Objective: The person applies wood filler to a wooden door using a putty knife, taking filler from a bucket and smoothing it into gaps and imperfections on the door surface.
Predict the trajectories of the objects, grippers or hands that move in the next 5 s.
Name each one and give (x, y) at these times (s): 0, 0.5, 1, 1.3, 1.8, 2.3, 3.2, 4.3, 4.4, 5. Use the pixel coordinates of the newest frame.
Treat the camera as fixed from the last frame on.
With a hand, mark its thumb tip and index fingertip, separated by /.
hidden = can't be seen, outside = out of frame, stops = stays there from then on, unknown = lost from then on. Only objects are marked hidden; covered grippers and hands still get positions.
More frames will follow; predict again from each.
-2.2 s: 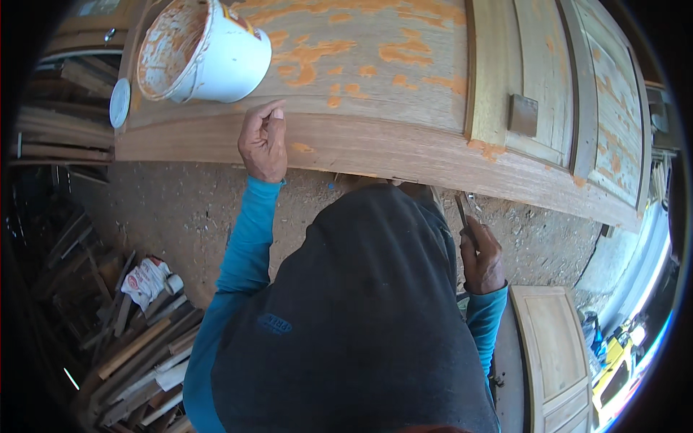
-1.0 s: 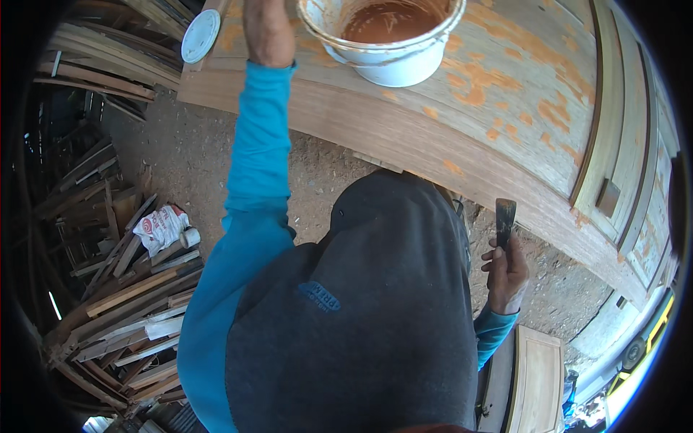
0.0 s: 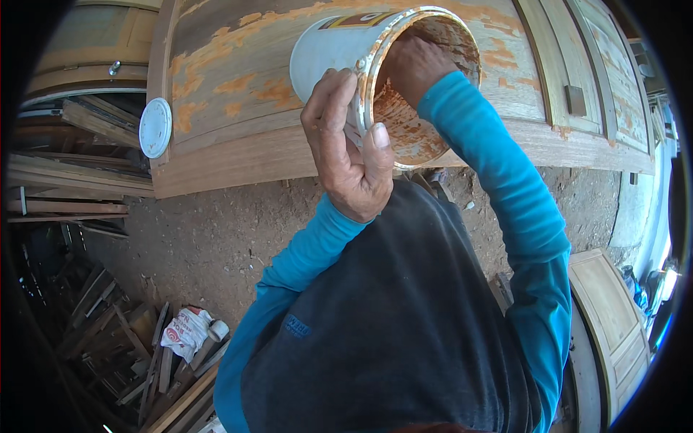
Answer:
white plastic bucket of wood filler: (379, 78) (372, 68) (402, 70) (381, 57) (327, 46) stops
putty knife with handle: hidden hidden (371, 80) (467, 90) (477, 148) (510, 190) (520, 192) (525, 177) (526, 184) (515, 191)
left hand: (386, 127)/(344, 75) (395, 132)/(359, 85) (348, 112)/(324, 70) (328, 81)/(307, 43) (234, 53)/(237, 38) (279, 131)/(272, 120) (294, 131)/(287, 121) (292, 128)/(284, 119) (292, 128)/(284, 119) (287, 125)/(279, 116)
right hand: (396, 65)/(390, 60) (387, 79)/(385, 75) (393, 95)/(385, 89) (484, 110)/(461, 99) (483, 164)/(472, 139) (508, 202)/(516, 183) (518, 209)/(520, 191) (529, 199)/(526, 182) (529, 202)/(526, 184) (509, 210)/(514, 192)

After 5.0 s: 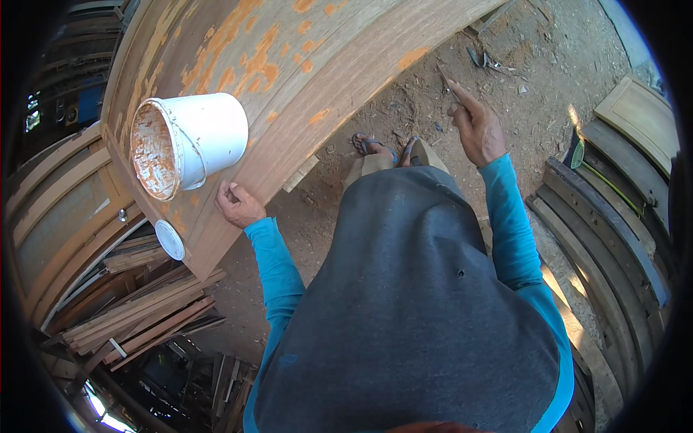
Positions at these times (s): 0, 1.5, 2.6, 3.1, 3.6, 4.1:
putty knife with handle: (449, 84) (410, 75) (390, 91) (385, 92) (420, 116) (428, 59)
left hand: (232, 184)/(225, 182) (285, 128)/(279, 113) (283, 128)/(277, 112) (283, 126)/(275, 110) (285, 125)/(278, 111) (280, 125)/(274, 116)
right hand: (456, 109)/(450, 86) (399, 90)/(414, 77) (377, 106)/(396, 86) (374, 109)/(391, 88) (420, 126)/(428, 117) (435, 61)/(443, 60)

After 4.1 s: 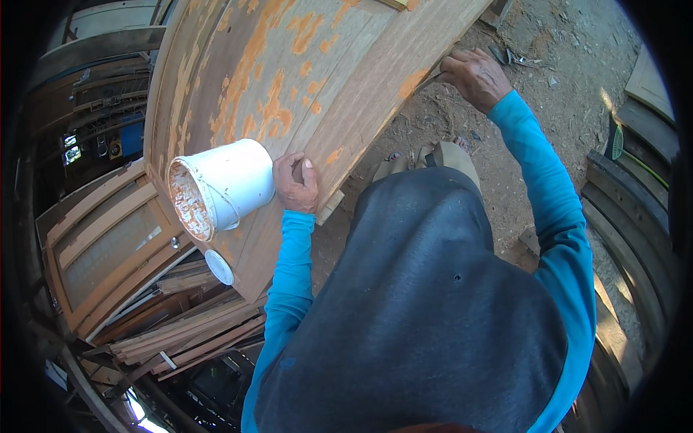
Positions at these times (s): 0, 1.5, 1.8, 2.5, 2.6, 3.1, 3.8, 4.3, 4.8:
putty knife with handle: (435, 76) (476, 62) (472, 47) (496, 20) (494, 22) (468, 75) (436, 105) (407, 105) (414, 107)
right hand: (443, 77)/(452, 73) (475, 70)/(481, 61) (477, 62)/(473, 37) (506, 29)/(503, 24) (503, 31)/(502, 28) (473, 84)/(465, 84) (431, 115)/(433, 102) (401, 112)/(415, 94) (408, 120)/(421, 99)

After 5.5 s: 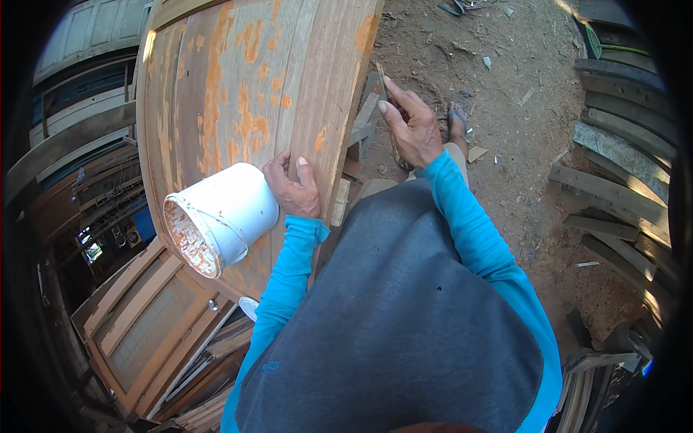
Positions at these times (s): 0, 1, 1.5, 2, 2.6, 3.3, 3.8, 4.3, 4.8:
white plastic bucket of wood filler: (221, 218) (221, 218) (224, 216) (231, 221) (236, 221) (258, 233) (235, 212) (251, 123) (236, 74)
putty knife with handle: (386, 92) (416, 92) outside outside (524, 89) outside outside outside outside
left hand: (301, 160)/(286, 154) (304, 169)/(280, 155) (186, 248)/(168, 257) (200, 266)/(196, 274) (217, 273)/(215, 270) (230, 278)/(230, 272) (198, 255)/(187, 263) (187, 150)/(177, 170) (172, 87)/(173, 106)
right hand: (381, 107)/(386, 81) (412, 101)/(415, 82) (408, 5)/(408, 3) (410, 1)/(409, 2) (528, 96)/(529, 95) outside outside outside outside

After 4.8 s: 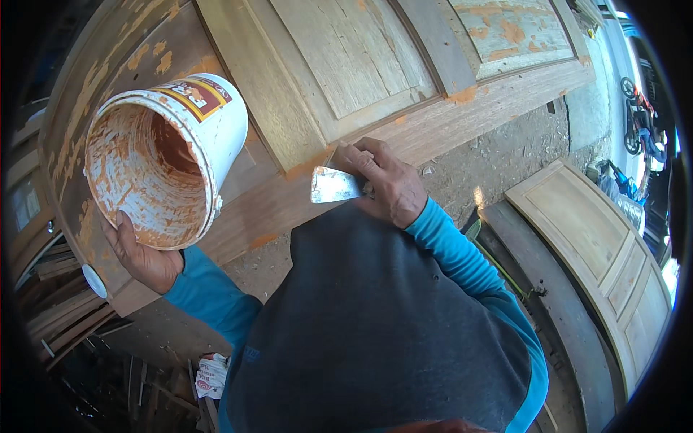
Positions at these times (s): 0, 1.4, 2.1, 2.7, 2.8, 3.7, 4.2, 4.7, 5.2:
white plastic bucket of wood filler: (166, 160) (157, 134) (164, 138) (181, 103) (184, 102) (208, 94) (219, 101) stops
putty knife with handle: (346, 187) (434, 185) (431, 167) (432, 86) (425, 82) (388, 32) (380, 16) (377, 14) (381, 18)
small square filler-stained scraper: (346, 160) (338, 175) stops
left hand: (116, 216)/(107, 198) (93, 174)/(95, 162) (98, 176)/(103, 159) (106, 143)/(118, 127) (106, 142)/(117, 125) (112, 134)/(113, 113) (113, 139)/(113, 113) (112, 140)/(111, 117) (105, 150)/(105, 127)
right hand: (359, 197)/(343, 147) (447, 197)/(435, 178) (441, 181)/(427, 157) (448, 109)/(437, 82) (441, 104)/(430, 78) (404, 46)/(396, 25) (393, 22)/(382, 5) (393, 18)/(379, 1) (398, 20)/(382, 5)

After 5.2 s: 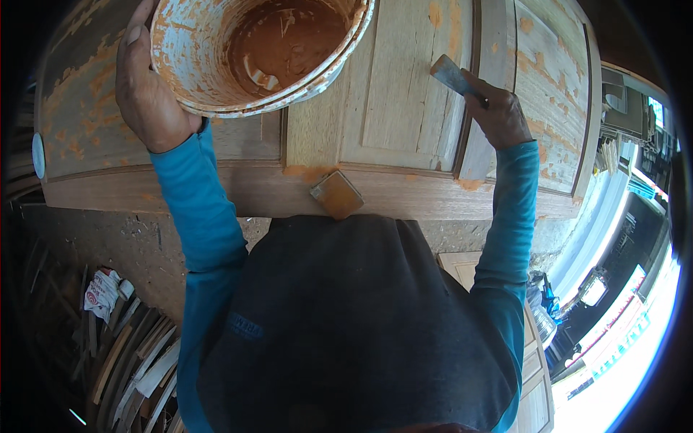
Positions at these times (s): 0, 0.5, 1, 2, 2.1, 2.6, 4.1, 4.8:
putty knife with handle: (458, 82) (457, 90) (455, 100) (447, 135) (452, 137) (417, 138) (420, 109) (424, 87)
small square filler-stained scraper: (337, 194) (347, 195) (347, 197) (308, 174) (287, 170) (280, 164) stops
left hand: (129, 37)/(145, 6) (359, 207)/(367, 153) (354, 217)/(364, 162) (315, 180)/(315, 139) (297, 172)/(289, 132) (295, 167)/(281, 129) (293, 169)/(283, 134) (294, 171)/(284, 135)
right hand: (470, 96)/(466, 73) (467, 104)/(464, 80) (463, 115)/(464, 92) (457, 153)/(458, 127) (459, 156)/(462, 131) (419, 166)/(425, 144) (415, 135)/(426, 116) (416, 104)/(426, 91)

